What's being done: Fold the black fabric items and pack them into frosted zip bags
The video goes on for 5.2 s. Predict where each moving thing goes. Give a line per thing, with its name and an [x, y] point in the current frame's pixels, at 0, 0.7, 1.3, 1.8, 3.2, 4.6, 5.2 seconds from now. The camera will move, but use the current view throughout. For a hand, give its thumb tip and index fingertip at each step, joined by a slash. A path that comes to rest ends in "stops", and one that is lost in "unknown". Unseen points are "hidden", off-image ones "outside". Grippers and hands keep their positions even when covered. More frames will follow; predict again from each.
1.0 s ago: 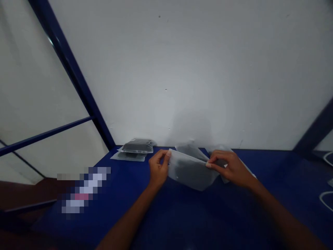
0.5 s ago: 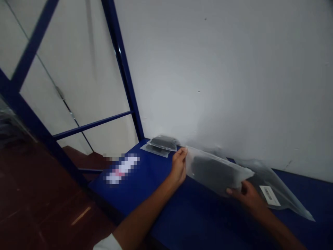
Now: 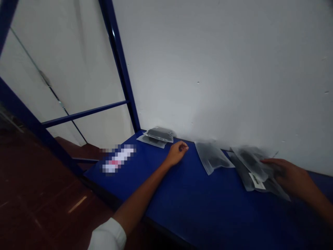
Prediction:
frosted zip bag with dark fabric: [253, 162] [245, 159] [213, 149] stops
frosted zip bag: [212, 156] [216, 156] [205, 166] [202, 184] [214, 174] stops
black fabric item: hidden hidden [201, 169] [198, 185] [213, 176] [222, 182] [226, 186]
left hand: [188, 148]/[188, 148] [209, 157]/[204, 160] [186, 153]/[185, 155] [187, 164]/[186, 166] [192, 157]/[188, 161] [204, 183]/[208, 154] [203, 187]/[211, 155]
right hand: [277, 170]/[264, 160] [245, 157]/[249, 154] [233, 162]/[226, 148] [220, 178]/[218, 181] [234, 162]/[233, 163] [225, 191]/[213, 164] [234, 182]/[217, 172]

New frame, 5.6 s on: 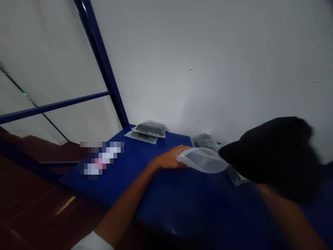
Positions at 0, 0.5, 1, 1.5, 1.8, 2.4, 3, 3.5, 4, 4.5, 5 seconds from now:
frosted zip bag: [203, 160] [177, 143] [174, 163] stops
black fabric item: [212, 176] [202, 170] [207, 189] [225, 191] [227, 187] [212, 189] [198, 192] [195, 193] [205, 183] [192, 182] [188, 180]
left hand: [189, 169]/[195, 151] [166, 134]/[163, 131] [196, 236]/[218, 207] outside/[242, 238] [198, 228]/[230, 221] [195, 201]/[206, 203] [181, 207]/[193, 183] [181, 184]/[179, 178] [174, 164]/[172, 160] [174, 163]/[173, 159] [191, 156]/[189, 153]

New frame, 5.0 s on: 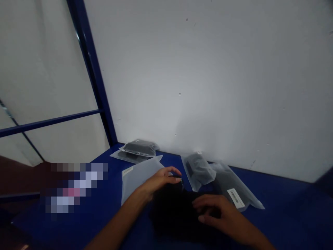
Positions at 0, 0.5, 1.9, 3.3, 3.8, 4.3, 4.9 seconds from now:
frosted zip bag: [139, 176] [139, 176] [142, 178] [173, 171] [181, 175] [186, 176] [180, 177]
black fabric item: [180, 214] [209, 213] [203, 204] [219, 191] [217, 196] [215, 202] [215, 191]
left hand: [182, 181]/[181, 176] [200, 213]/[202, 187] [178, 175]/[174, 166] [182, 186]/[191, 168] [194, 201]/[197, 180] [192, 199]/[200, 177] [191, 194]/[196, 177]
right hand: [200, 221]/[193, 210] [210, 191]/[207, 181] [204, 199]/[205, 186] [214, 196]/[223, 181] unknown

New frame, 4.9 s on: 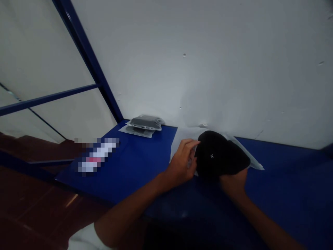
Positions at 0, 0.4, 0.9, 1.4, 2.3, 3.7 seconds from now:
frosted zip bag: [186, 140] [190, 138] [189, 141] [190, 140] [206, 132] [210, 145]
black fabric item: [219, 155] [204, 162] [194, 179] [198, 175] [199, 163] [208, 156]
left hand: [196, 158]/[201, 143] [190, 151]/[196, 152] [185, 156]/[199, 156] [188, 161]/[204, 162] [183, 144]/[182, 144] [205, 167]/[201, 162]
right hand: [212, 157]/[220, 142] [219, 172]/[210, 163] [197, 179]/[189, 177] [199, 171]/[191, 160] [211, 172]/[203, 161] [210, 161]/[210, 155]

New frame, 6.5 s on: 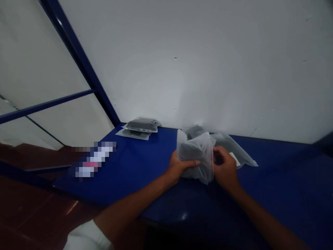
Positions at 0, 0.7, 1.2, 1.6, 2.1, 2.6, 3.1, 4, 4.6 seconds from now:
frosted zip bag: [196, 158] [195, 178] [196, 183] [197, 192] [202, 201] [202, 194] [190, 178] [192, 185] [197, 193]
black fabric item: [195, 160] [193, 177] [196, 182] [197, 192] [202, 202] [201, 195] [190, 179] [192, 185] [197, 193]
left hand: [200, 162]/[193, 149] [184, 147]/[183, 148] [188, 153]/[186, 154] [191, 155]/[190, 157] [196, 161]/[197, 165] [190, 154]/[190, 157] [179, 145]/[179, 149] [181, 147]/[182, 151] [198, 160]/[191, 156]
right hand: [208, 156]/[207, 153] [209, 173]/[218, 180] [200, 166]/[195, 158] [199, 167]/[195, 171] [198, 161]/[199, 164] [198, 170]/[205, 171] [202, 166]/[203, 171] [200, 169]/[208, 181] [197, 164]/[198, 168]

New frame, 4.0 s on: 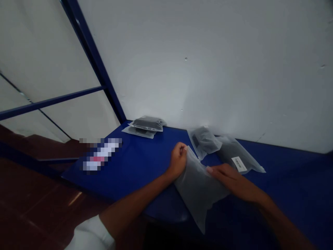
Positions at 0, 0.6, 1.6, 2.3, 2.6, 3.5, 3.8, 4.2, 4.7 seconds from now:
frosted zip bag: [199, 186] [203, 194] [175, 145] [180, 146] [182, 132] stops
black fabric item: [199, 186] [203, 194] [175, 146] [180, 146] [182, 133] stops
filled frosted zip bag with barcode label: [238, 155] [238, 155] [238, 155] [234, 155] [233, 158] [205, 147] [200, 147] [177, 151] [200, 147]
left hand: [186, 147]/[187, 151] [204, 161]/[197, 156] [163, 131]/[157, 135] [178, 147]/[170, 151] [174, 141]/[171, 138] [186, 148]/[188, 149] [179, 141]/[179, 142] [205, 173]/[206, 171] [186, 148]/[186, 148]
right hand: [206, 170]/[214, 184] [202, 165]/[203, 169] [197, 170]/[195, 165] [231, 151]/[241, 147] [233, 148]/[237, 147] [228, 154]/[227, 148] [230, 152]/[231, 147] [210, 169]/[207, 171] [229, 153]/[232, 153]

